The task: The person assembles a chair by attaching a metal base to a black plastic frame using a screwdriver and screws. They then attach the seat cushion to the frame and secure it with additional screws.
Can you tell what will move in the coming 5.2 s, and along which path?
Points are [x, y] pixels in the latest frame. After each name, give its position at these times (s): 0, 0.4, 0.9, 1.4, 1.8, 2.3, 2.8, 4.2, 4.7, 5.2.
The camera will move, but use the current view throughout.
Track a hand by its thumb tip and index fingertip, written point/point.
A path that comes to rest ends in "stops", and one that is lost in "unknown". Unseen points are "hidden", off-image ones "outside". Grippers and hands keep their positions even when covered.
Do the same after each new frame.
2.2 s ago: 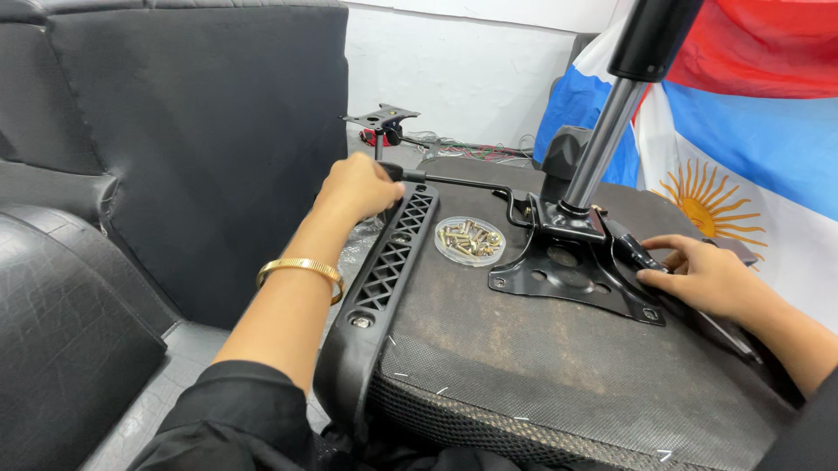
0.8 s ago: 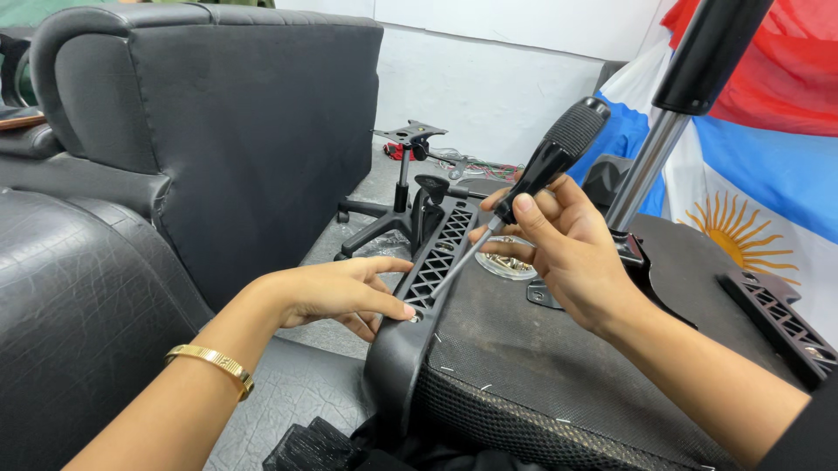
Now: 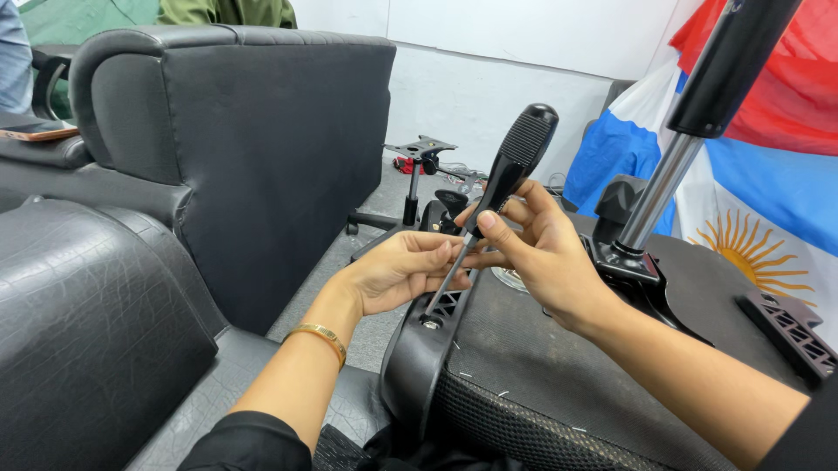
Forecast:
black-handled screwdriver: [492, 203] [490, 201] [491, 200] [492, 199] [489, 198] [469, 195] [473, 196] [466, 198] [486, 203] [478, 201]
left hand: [453, 244]/[474, 250] [449, 271]/[469, 256] [454, 270]/[472, 245] [453, 266]/[473, 245] [452, 268]/[472, 247] [451, 273]/[469, 262] [449, 278]/[456, 276] [464, 188]/[482, 181] [461, 196]/[463, 222] [469, 185]/[465, 192]
right hand: [486, 213]/[483, 191] [482, 211]/[482, 183] [486, 210]/[485, 180] [486, 208]/[487, 178] [483, 208]/[485, 176] [460, 213]/[460, 184] [465, 211]/[460, 188] [451, 213]/[447, 186] [467, 176]/[473, 170] [447, 186]/[465, 185]

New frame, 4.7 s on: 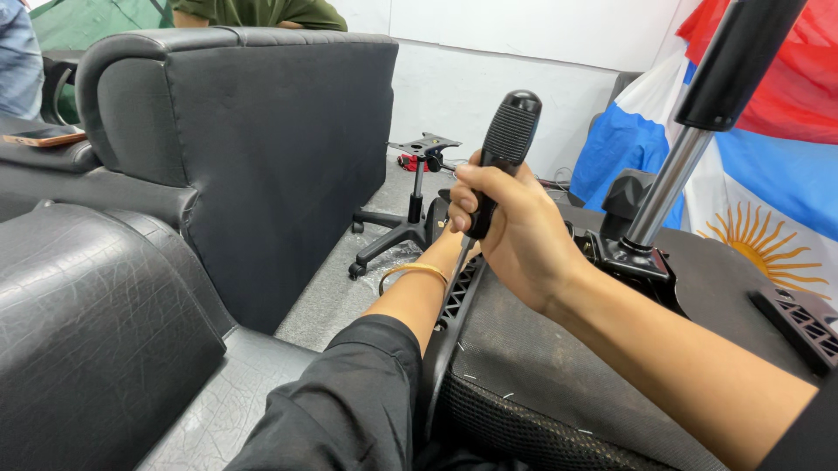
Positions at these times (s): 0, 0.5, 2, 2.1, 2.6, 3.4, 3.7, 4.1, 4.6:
black-handled screwdriver: [487, 199] [478, 197] [462, 196] [463, 197] [494, 201] [475, 196] [481, 199] [475, 198] [482, 199]
left hand: [463, 192]/[465, 218] [472, 181]/[468, 187] [481, 189]/[489, 187] [482, 188]/[490, 186] [495, 194]/[496, 192] [479, 191]/[468, 197] [508, 211]/[499, 198] [515, 197]/[517, 191] [490, 207]/[497, 214]
right hand: [466, 172]/[473, 166] [447, 182]/[465, 181] [442, 207]/[445, 190] [443, 210]/[444, 191] [470, 195]/[476, 162] [445, 203]/[455, 181] [453, 213]/[461, 209] [447, 228]/[454, 216] [463, 212]/[473, 195]

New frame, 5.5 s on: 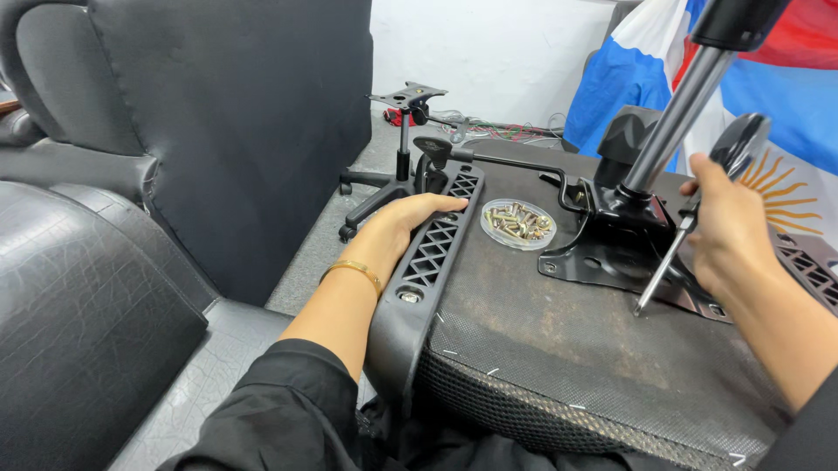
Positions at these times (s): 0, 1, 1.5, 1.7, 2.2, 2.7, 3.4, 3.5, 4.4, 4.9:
black-handled screwdriver: [698, 203] [654, 236] [653, 248] [652, 248] [655, 252] [727, 267] [727, 269] [727, 265] [728, 265] [746, 266]
clear round dish of screws: [519, 224] [519, 224] [519, 224] [519, 224] [519, 224] [519, 224] hidden hidden [514, 235] [709, 235]
black office chair with mesh seat and armrests: [602, 290] [602, 261] [596, 266] [596, 264] [601, 251] [586, 288] [582, 308] [584, 307] [583, 292] [583, 292]
left hand: [466, 202]/[468, 215] [620, 129]/[603, 134] [632, 151]/[628, 155] [629, 151]/[622, 156] [640, 163]/[611, 159] [626, 177]/[600, 153] [547, 277]/[489, 223] [542, 281]/[494, 231] [511, 274]/[495, 243] [727, 274]/[705, 234]
right hand: [700, 161]/[693, 189] [641, 202]/[635, 229] [639, 212]/[632, 231] [640, 214]/[630, 229] [638, 225]/[632, 237] [693, 247]/[713, 264] [692, 241]/[720, 269] [692, 241]/[716, 269] [687, 232]/[701, 242] [721, 205]/[693, 223]

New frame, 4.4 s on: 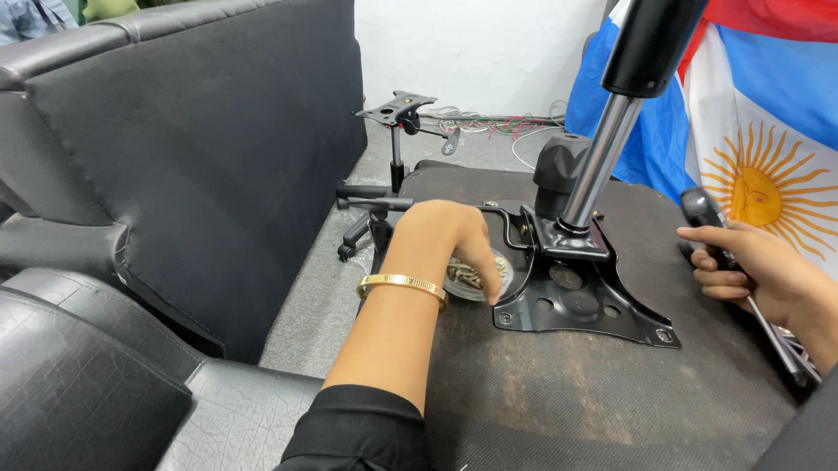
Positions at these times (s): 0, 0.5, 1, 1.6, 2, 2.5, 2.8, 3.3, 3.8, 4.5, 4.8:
black-handled screwdriver: [731, 268] [748, 274] outside outside outside outside outside [782, 288] [804, 301] [768, 241] [717, 231]
clear round dish of screws: [477, 272] [688, 262] outside outside outside outside hidden hidden hidden hidden hidden
black office chair with mesh seat and armrests: [574, 324] [574, 324] [574, 324] [574, 324] [574, 324] [574, 324] [581, 319] [578, 318] [574, 318] [579, 309] [570, 303]
left hand: [486, 303]/[474, 263] [709, 304]/[693, 250] outside outside outside outside outside [644, 106]/[586, 90] [641, 103]/[613, 117] [635, 107]/[615, 121] [628, 114]/[610, 124]
right hand: [685, 234]/[701, 244] [717, 207]/[689, 226] outside outside outside outside [830, 303]/outside [733, 291]/[748, 319] [743, 300]/[746, 321] [723, 251]/[757, 265] [691, 242]/[719, 233]

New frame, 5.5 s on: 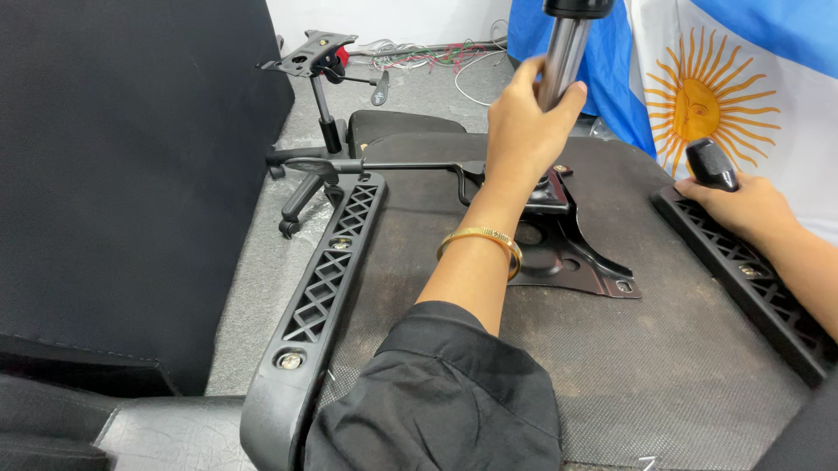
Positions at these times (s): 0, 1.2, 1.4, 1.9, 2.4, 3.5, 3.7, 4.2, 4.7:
black-handled screwdriver: [715, 171] [701, 165] [702, 163] [709, 163] [730, 160] [721, 180] [712, 175] [714, 169] [713, 163]
black office chair with mesh seat and armrests: [543, 277] [549, 271] [551, 269] [545, 246] [548, 242] [537, 231] [527, 232] [518, 240] [521, 238]
left hand: [578, 93]/[552, 67] [560, 145]/[536, 124] [563, 141]/[534, 111] [397, 240]/[345, 209] [361, 225]/[347, 214] [347, 211]/[331, 195] [405, 209]/[369, 190] outside/[808, 170] outside/[796, 182]
right hand: [681, 189]/[699, 190] [671, 188]/[722, 198] [674, 189]/[724, 194] [681, 187]/[729, 198] [695, 185]/[748, 195] [699, 218]/[728, 161] [688, 212]/[727, 174] [706, 227]/[738, 197] [735, 219]/[754, 192]

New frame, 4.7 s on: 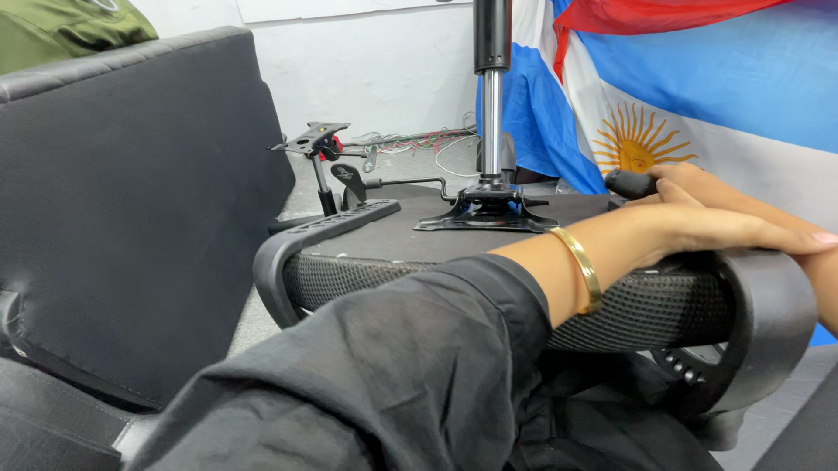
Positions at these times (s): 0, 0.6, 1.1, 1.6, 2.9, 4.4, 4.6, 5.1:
black-handled screwdriver: [636, 186] [728, 176] [693, 175] [654, 174] hidden [548, 146] [557, 148] [557, 151]
black office chair with mesh seat and armrests: [498, 249] [522, 247] [517, 236] [531, 223] [519, 212] [507, 214] [499, 212] [479, 217]
left hand: [819, 236]/[680, 184] [714, 182]/[638, 171] [676, 188]/[643, 172] [584, 191]/[588, 148] [598, 191]/[541, 156] [499, 160]/[495, 151] [489, 160]/[486, 155] [492, 171]/[470, 165]
right hand: [659, 223]/[672, 205] [636, 193]/[635, 178] [597, 181]/[589, 166] [565, 178]/[554, 170] [546, 154]/[546, 150] [524, 167]/[537, 174] [533, 166]/[539, 175] [528, 162]/[533, 172]

